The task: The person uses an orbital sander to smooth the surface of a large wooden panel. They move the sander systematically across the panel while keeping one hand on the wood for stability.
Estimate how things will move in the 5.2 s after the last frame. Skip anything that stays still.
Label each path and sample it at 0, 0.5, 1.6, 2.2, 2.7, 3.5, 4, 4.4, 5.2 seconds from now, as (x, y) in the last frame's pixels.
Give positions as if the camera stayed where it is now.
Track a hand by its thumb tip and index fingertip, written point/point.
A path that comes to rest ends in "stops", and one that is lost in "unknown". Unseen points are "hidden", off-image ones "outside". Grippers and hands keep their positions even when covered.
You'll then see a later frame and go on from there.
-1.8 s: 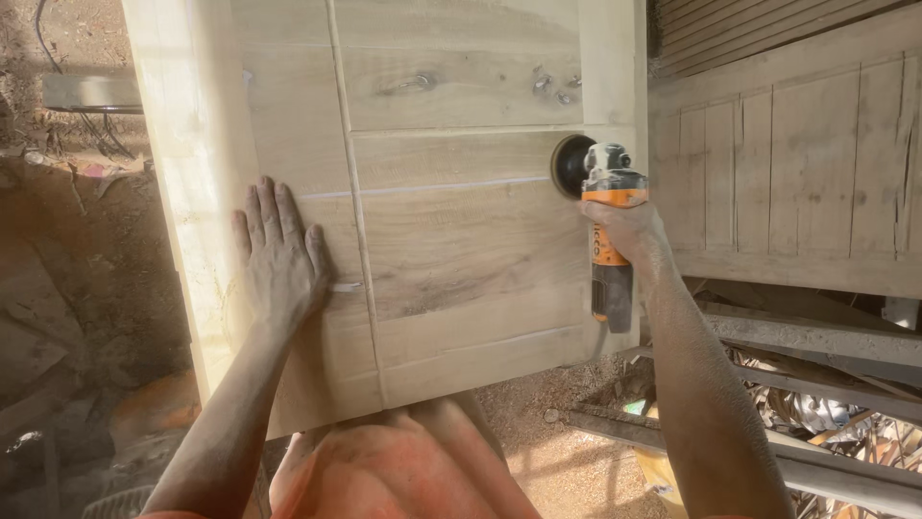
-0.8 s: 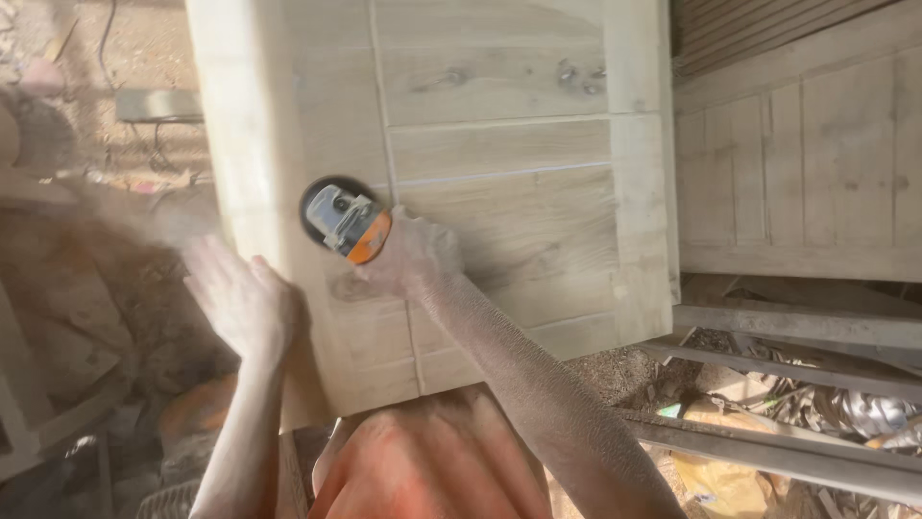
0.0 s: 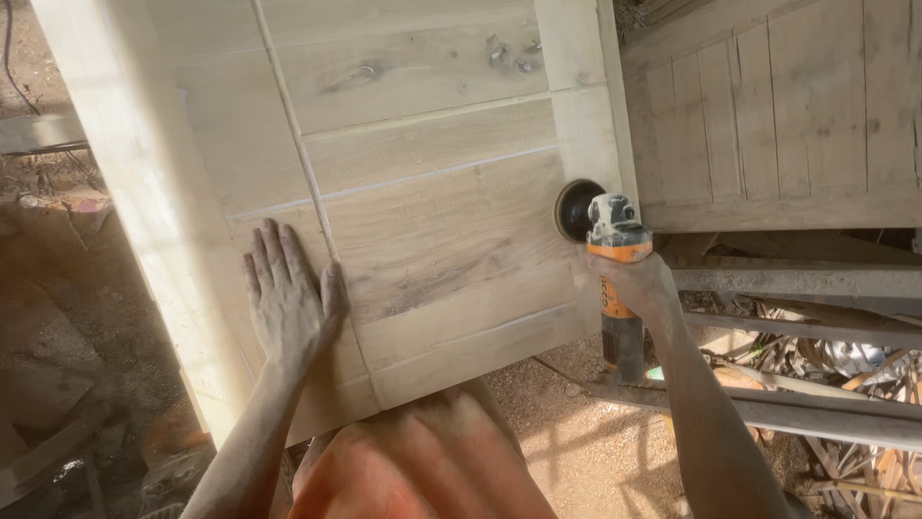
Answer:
orange and black power sander: (617, 242) (421, 287) (450, 299) (602, 274) (403, 357) (403, 349) (540, 306) (622, 277) (462, 296)
left hand: (329, 268)/(278, 229) (356, 384)/(348, 351) (449, 314)/(445, 330) (618, 283)/(577, 306) (395, 379)/(386, 375) (398, 371)/(406, 371) (547, 323)/(528, 343) (589, 335)/(558, 311) (335, 373)/(302, 330)
right hand: (590, 263)/(601, 260) (401, 324)/(442, 272) (444, 351)/(482, 306) (584, 305)/(580, 290) (392, 397)/(400, 379) (391, 393)/(426, 349) (533, 340)/(548, 314) (601, 306)/(602, 294) (444, 338)/(451, 317)

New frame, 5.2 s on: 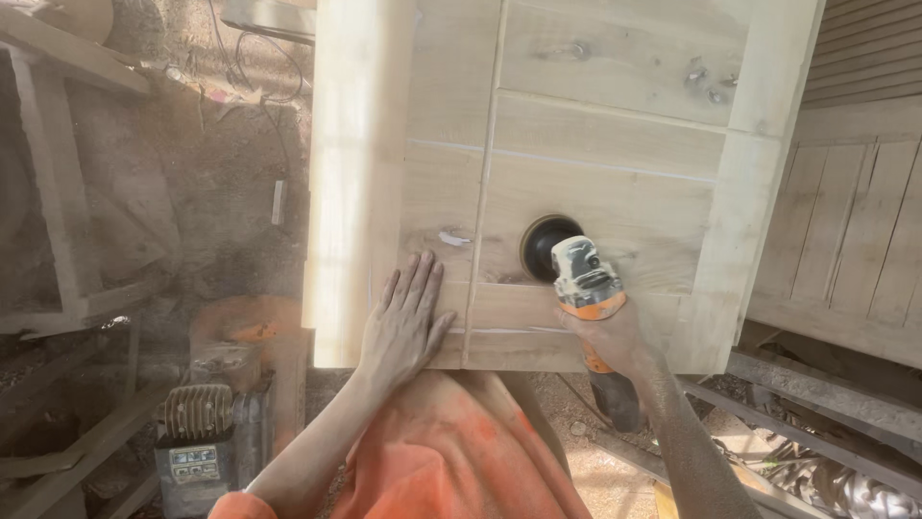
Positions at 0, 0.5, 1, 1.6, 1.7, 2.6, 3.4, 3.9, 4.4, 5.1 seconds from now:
orange and black power sander: (588, 285) (465, 338) (487, 185) (503, 279) (507, 246) (486, 189) (629, 283) (737, 306) (558, 224) (749, 302)
left hand: (449, 317)/(431, 267) (315, 272)/(288, 242) (314, 268)/(294, 242) (314, 267)/(295, 240) (313, 264)/(295, 239) (302, 264)/(297, 241) (494, 232)/(488, 179) (590, 352)/(606, 304) (532, 380)/(551, 332) (556, 351)/(572, 301)
right hand: (559, 318)/(566, 303) (464, 366)/(490, 321) (466, 230)/(489, 211) (513, 301)/(522, 264) (514, 271)/(524, 227) (476, 223)/(502, 191) (618, 312)/(643, 282) (700, 319)/(704, 313) (543, 260)/(571, 261) (708, 313)/(716, 309)

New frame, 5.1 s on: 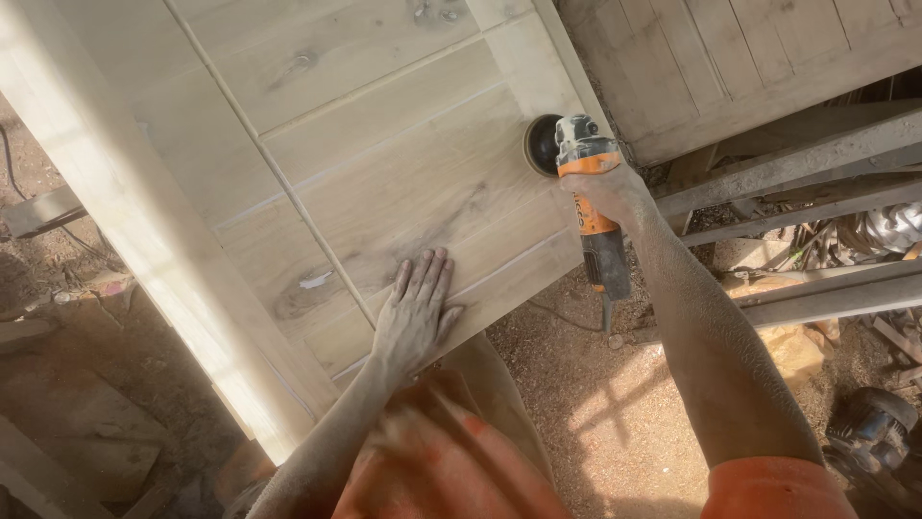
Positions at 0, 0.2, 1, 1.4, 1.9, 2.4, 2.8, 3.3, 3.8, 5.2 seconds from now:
orange and black power sander: (586, 159) (544, 193) (598, 103) (510, 140) (397, 253) (622, 184) (546, 238) (352, 352) (465, 294) (328, 384)
left hand: (461, 308)/(446, 258) (492, 343)/(478, 292) (487, 235)/(450, 201) (517, 269)/(488, 231) (383, 337)/(340, 311) (464, 228)/(427, 193) (555, 322)/(543, 313) (351, 376)/(368, 365) (465, 304)/(466, 313) (308, 408)/(344, 393)
right hand: (562, 191)/(571, 182) (520, 225)/(526, 215) (589, 140)/(610, 129) (505, 181)/(514, 161) (405, 279)/(430, 252) (605, 217)/(619, 207) (543, 274)/(572, 248) (367, 395)/(399, 344) (480, 339)/(471, 312) (342, 427)/(347, 348)

